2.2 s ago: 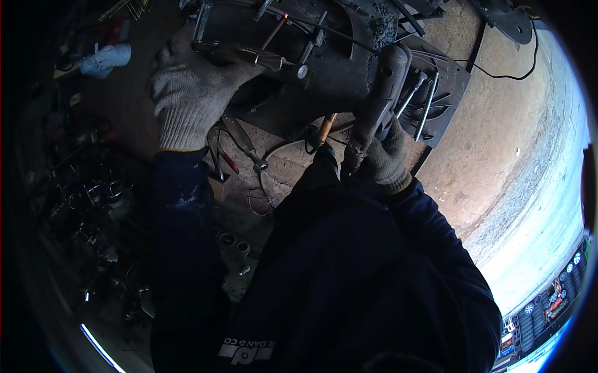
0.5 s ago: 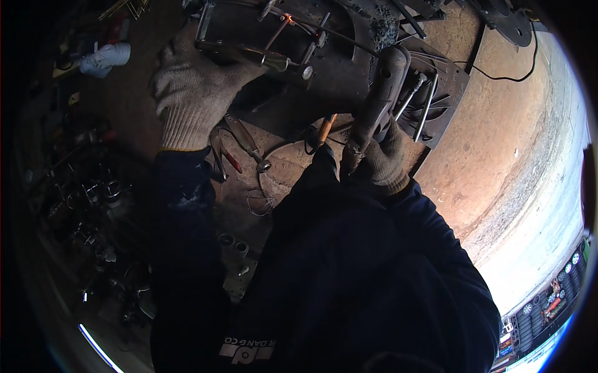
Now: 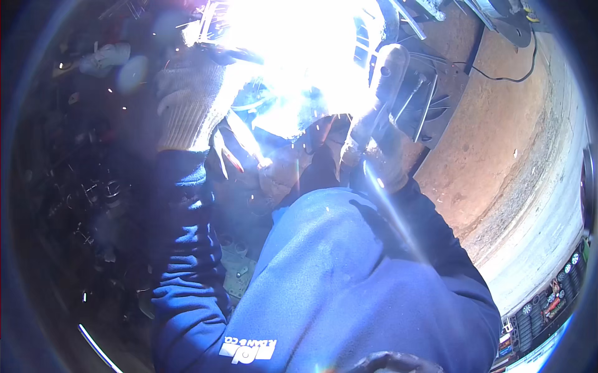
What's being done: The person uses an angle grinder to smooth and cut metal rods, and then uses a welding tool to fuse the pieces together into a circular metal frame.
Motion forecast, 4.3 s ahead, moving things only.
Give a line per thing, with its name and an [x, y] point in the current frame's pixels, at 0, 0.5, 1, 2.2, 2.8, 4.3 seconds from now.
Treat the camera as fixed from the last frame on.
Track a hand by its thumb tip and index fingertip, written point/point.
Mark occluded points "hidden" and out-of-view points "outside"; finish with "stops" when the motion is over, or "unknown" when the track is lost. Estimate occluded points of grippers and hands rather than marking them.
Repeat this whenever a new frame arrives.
welding electrode holder: [376, 101] [419, 113] [524, 118] hidden hidden hidden
left hand: [257, 66]/[225, 32] [268, 57]/[205, 18] [275, 46]/[214, 12] [270, 53]/[200, 11] [273, 46]/[204, 8] [258, 56]/[207, 15]
right hand: [364, 136]/[358, 116] [395, 133]/[392, 111] [494, 137]/[488, 103] unknown

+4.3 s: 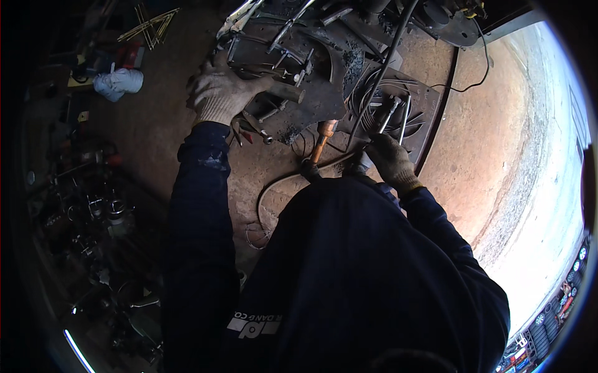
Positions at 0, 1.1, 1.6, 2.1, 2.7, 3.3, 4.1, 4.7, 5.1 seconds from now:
thin metal rod: hidden hidden hidden hidden hidden hidden [320, 158] [355, 122] [354, 101]
left hand: [264, 85]/[226, 49] [261, 214]/[258, 207] [270, 195]/[266, 186] [285, 193]/[279, 183] [283, 211]/[277, 204] [271, 197]/[269, 187] [333, 164]/[334, 166] [366, 130]/[368, 132] [362, 98]/[361, 109]
right hand: [369, 149]/[373, 137] [366, 179]/[372, 178] [382, 221]/[384, 224] [396, 183]/[397, 187] [275, 117]/[283, 107] [295, 136]/[305, 131] [372, 165]/[378, 164] [403, 137]/[407, 140] [380, 141]/[375, 133]

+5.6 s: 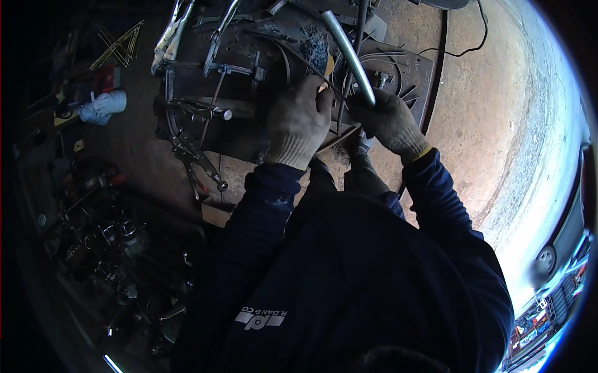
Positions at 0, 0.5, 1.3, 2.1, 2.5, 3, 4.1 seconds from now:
silver metal pipe: [351, 59] [350, 32] [358, 20] [361, 18] [371, 36] [397, 107] [371, 99]
thin metal rod: [315, 72] hidden hidden hidden hidden [340, 63] [302, 46]
left hand: [330, 93]/[324, 85] [328, 75]/[331, 54] [329, 71]/[332, 50] [332, 64]/[331, 49] [337, 67]/[332, 52] [319, 61]/[327, 47] [344, 127]/[356, 90]
right hand: [353, 112]/[353, 105] [358, 78]/[360, 78] [367, 79]/[364, 76] [378, 83]/[375, 81] [404, 81]/[394, 80] [424, 140]/[420, 129] [383, 116]/[378, 105]

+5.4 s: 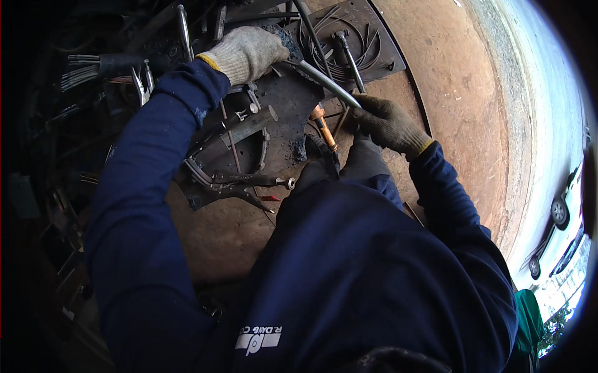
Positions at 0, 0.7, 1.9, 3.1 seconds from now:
silver metal pipe: [334, 88] [343, 78] [323, 90] [317, 93]
right hand: [354, 112]/[350, 101] [366, 88]/[354, 93] [336, 114]/[334, 105] [332, 123]/[328, 120]

